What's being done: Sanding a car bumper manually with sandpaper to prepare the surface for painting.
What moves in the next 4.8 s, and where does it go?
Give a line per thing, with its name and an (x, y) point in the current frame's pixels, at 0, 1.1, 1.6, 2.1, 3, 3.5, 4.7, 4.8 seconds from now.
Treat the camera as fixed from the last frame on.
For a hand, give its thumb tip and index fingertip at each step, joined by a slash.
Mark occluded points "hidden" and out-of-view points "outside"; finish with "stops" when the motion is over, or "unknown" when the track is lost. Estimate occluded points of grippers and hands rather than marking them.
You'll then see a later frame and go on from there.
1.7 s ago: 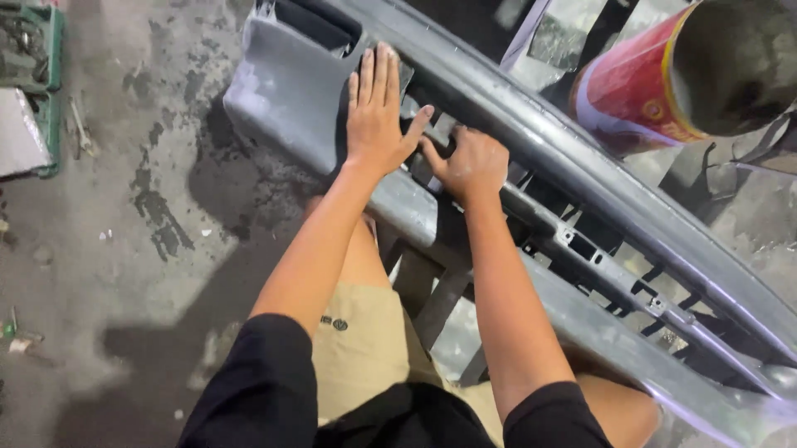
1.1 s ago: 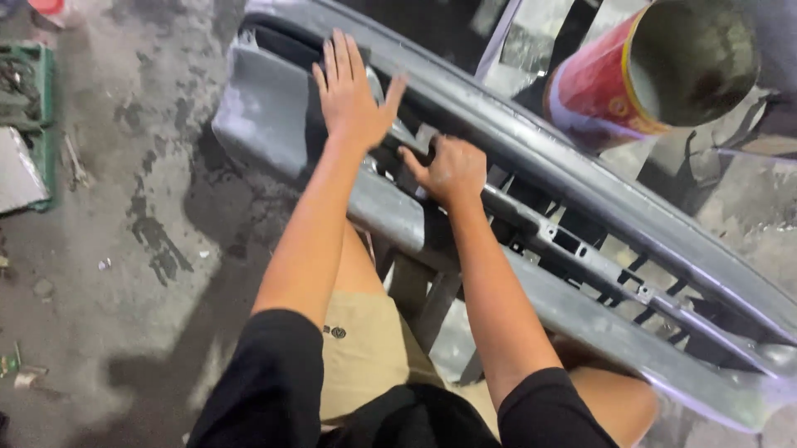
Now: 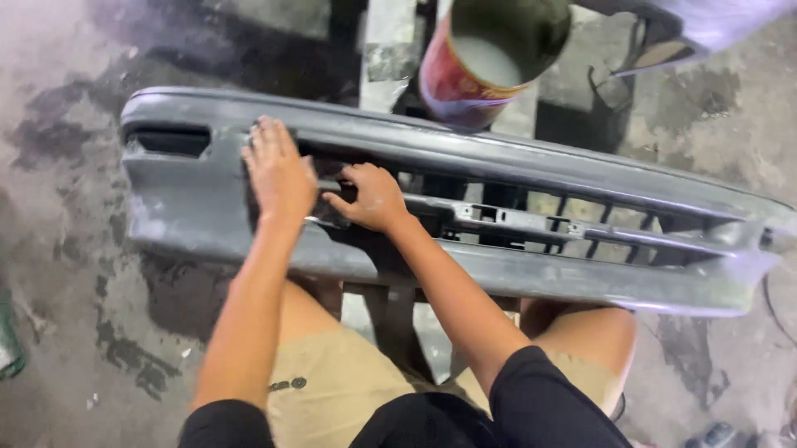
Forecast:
dark sandpaper block: (259, 139) (488, 163) (517, 189) (607, 193) (458, 175) (289, 132) (445, 170) (417, 176)
left hand: (309, 159)/(272, 118) (500, 188)/(500, 147) (511, 182)/(530, 169) (601, 179)/(607, 181) (449, 161)/(464, 152) (292, 160)/(305, 119) (427, 155)/(438, 155) (406, 155)/(417, 152)
right hand: (334, 199)/(349, 180) (550, 227)/(560, 207) (602, 218)/(611, 206) (605, 208)/(609, 202) (551, 195)/(563, 187) (394, 164)/(405, 128) (466, 182)/(488, 142) (466, 179)/(487, 139)

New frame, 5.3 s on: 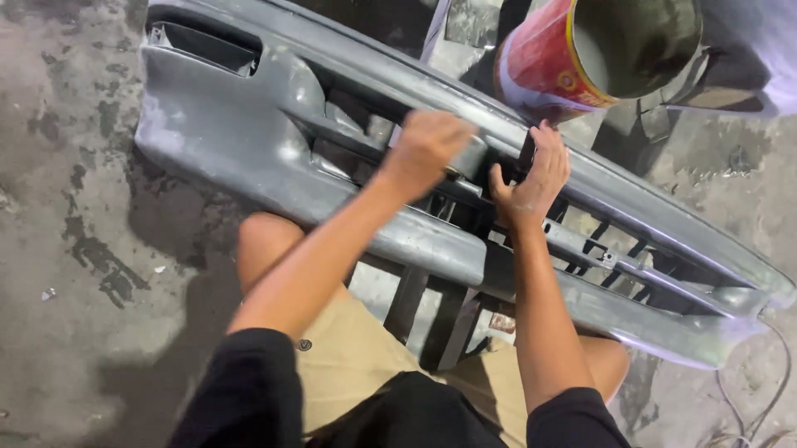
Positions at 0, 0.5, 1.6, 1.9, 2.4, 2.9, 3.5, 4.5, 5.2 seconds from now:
dark sandpaper block: (463, 153) (384, 114) (326, 85) (482, 154) (338, 89) (478, 151) (341, 62) (303, 135) (566, 242)
left hand: (441, 140)/(467, 128) (368, 121)/(401, 100) (319, 93)/(345, 72) (457, 157)/(481, 143) (341, 87)/(364, 81) (451, 138)/(470, 138) (348, 90)/(363, 60) (318, 133)/(319, 124) (481, 210)/(475, 209)
right hand: (496, 168)/(531, 132) (502, 169)/(537, 133) (497, 164)/(535, 132) (495, 163)/(530, 129) (503, 163)/(534, 128) (504, 164)/(536, 128) (521, 163)/(559, 128) (496, 163)/(541, 123) (553, 250)/(563, 214)

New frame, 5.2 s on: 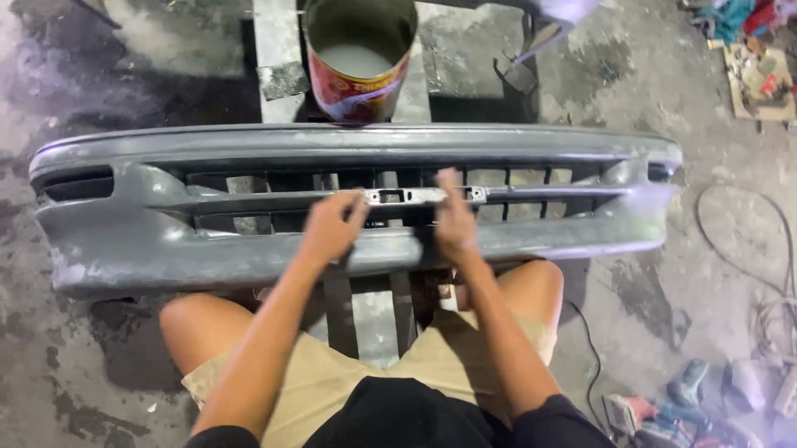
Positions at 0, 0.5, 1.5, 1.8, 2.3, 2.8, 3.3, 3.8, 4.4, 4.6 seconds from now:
dark sandpaper block: (446, 199) (365, 159) (402, 165) (472, 159) (466, 162) (306, 150) (506, 149) (408, 157) (201, 142) (305, 151)
left hand: (361, 200)/(365, 201) (280, 168)/(245, 131) (297, 160)/(250, 127) (298, 158)/(249, 126) (301, 159)/(255, 127) (283, 151)/(250, 118) (304, 147)/(258, 114) (221, 162)/(186, 131) (178, 160)/(149, 133) (172, 159)/(146, 134)
right hand: (440, 210)/(431, 177) (375, 162)/(367, 133) (391, 165)/(386, 146) (461, 159)/(470, 140) (449, 168)/(450, 148) (323, 161)/(321, 133) (496, 156)/(511, 140) (397, 164)/(390, 143) (216, 153)/(201, 127) (304, 162)/(281, 139)

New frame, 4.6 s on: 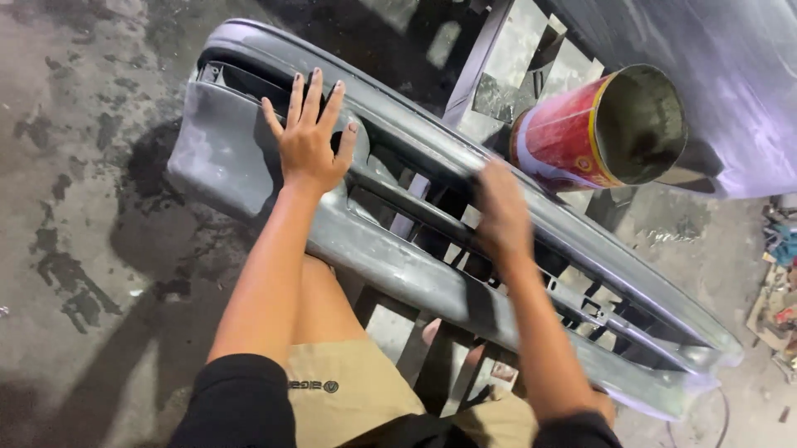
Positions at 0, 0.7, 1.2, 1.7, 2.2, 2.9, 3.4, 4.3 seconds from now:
dark sandpaper block: (488, 187) (405, 140) (558, 227) (410, 140) (556, 218) (365, 108) (554, 213) (554, 222)
right hand: (475, 195)/(474, 165) (413, 158)/(402, 132) (541, 235)/(541, 210) (413, 154)/(406, 124) (540, 225)/(539, 199) (367, 135)/(364, 100) (544, 226)/(544, 199) (546, 232)/(539, 213)

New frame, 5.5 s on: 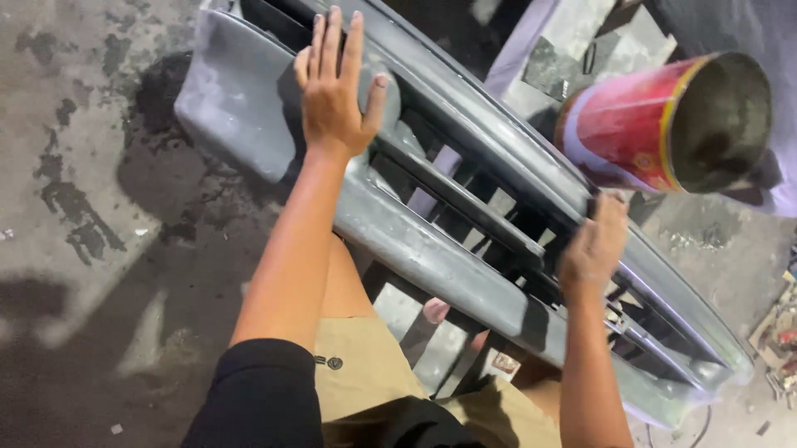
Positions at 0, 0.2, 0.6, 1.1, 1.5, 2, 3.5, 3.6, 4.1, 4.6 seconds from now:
dark sandpaper block: (599, 212) (486, 128) (530, 169) (577, 214) (400, 64) (310, 15) (647, 296) (640, 294) (634, 287) (657, 302)
left hand: (382, 76)/(355, 22) (369, 71)/(339, 17) (365, 74)/(318, 16) (378, 74)/(332, 22) (340, 72)/(281, 23) (304, 69)/(242, 32) (556, 262)/(576, 213) (557, 262)/(561, 213) (554, 270)/(537, 208) (560, 266)/(558, 207)
right hand: (591, 220)/(605, 193) (479, 143)/(489, 95) (338, 44)/outside (569, 221)/(577, 190) (393, 93)/(391, 45) (295, 46)/outside (646, 292)/(652, 280) (637, 286)/(639, 275) (630, 279)/(622, 268) (654, 290)/(656, 289)

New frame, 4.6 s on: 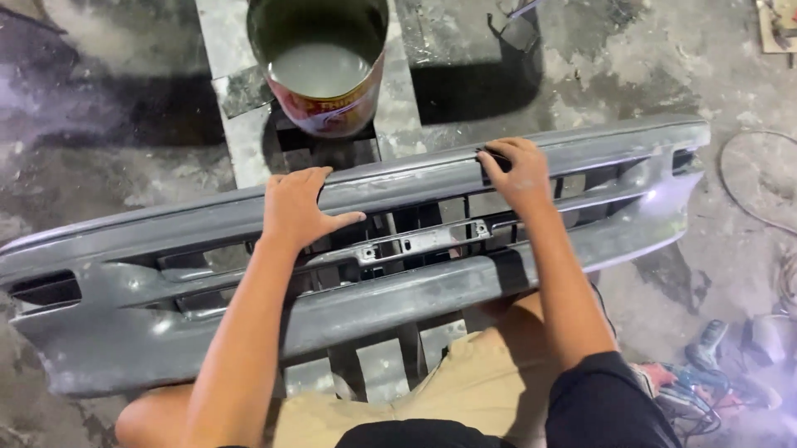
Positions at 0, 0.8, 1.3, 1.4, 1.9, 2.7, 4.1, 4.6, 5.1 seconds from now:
dark sandpaper block: (497, 159) (352, 194) (481, 156) (403, 178) (503, 148) (448, 163) (314, 187) (439, 170) (362, 180)
left hand: (357, 214)/(324, 168) (350, 227)/(335, 180) (348, 217)/(330, 159) (348, 220)/(329, 160) (346, 221)/(324, 161) (353, 219)/(329, 160) (295, 230)/(264, 175) stops
right hand: (482, 153)/(488, 148) (354, 211)/(354, 182) (460, 155)/(471, 154) (400, 182)/(398, 167) (478, 154)/(484, 151) (438, 155)/(446, 165) (327, 192)/(318, 182) (418, 171)/(432, 173) (348, 186)/(355, 185)

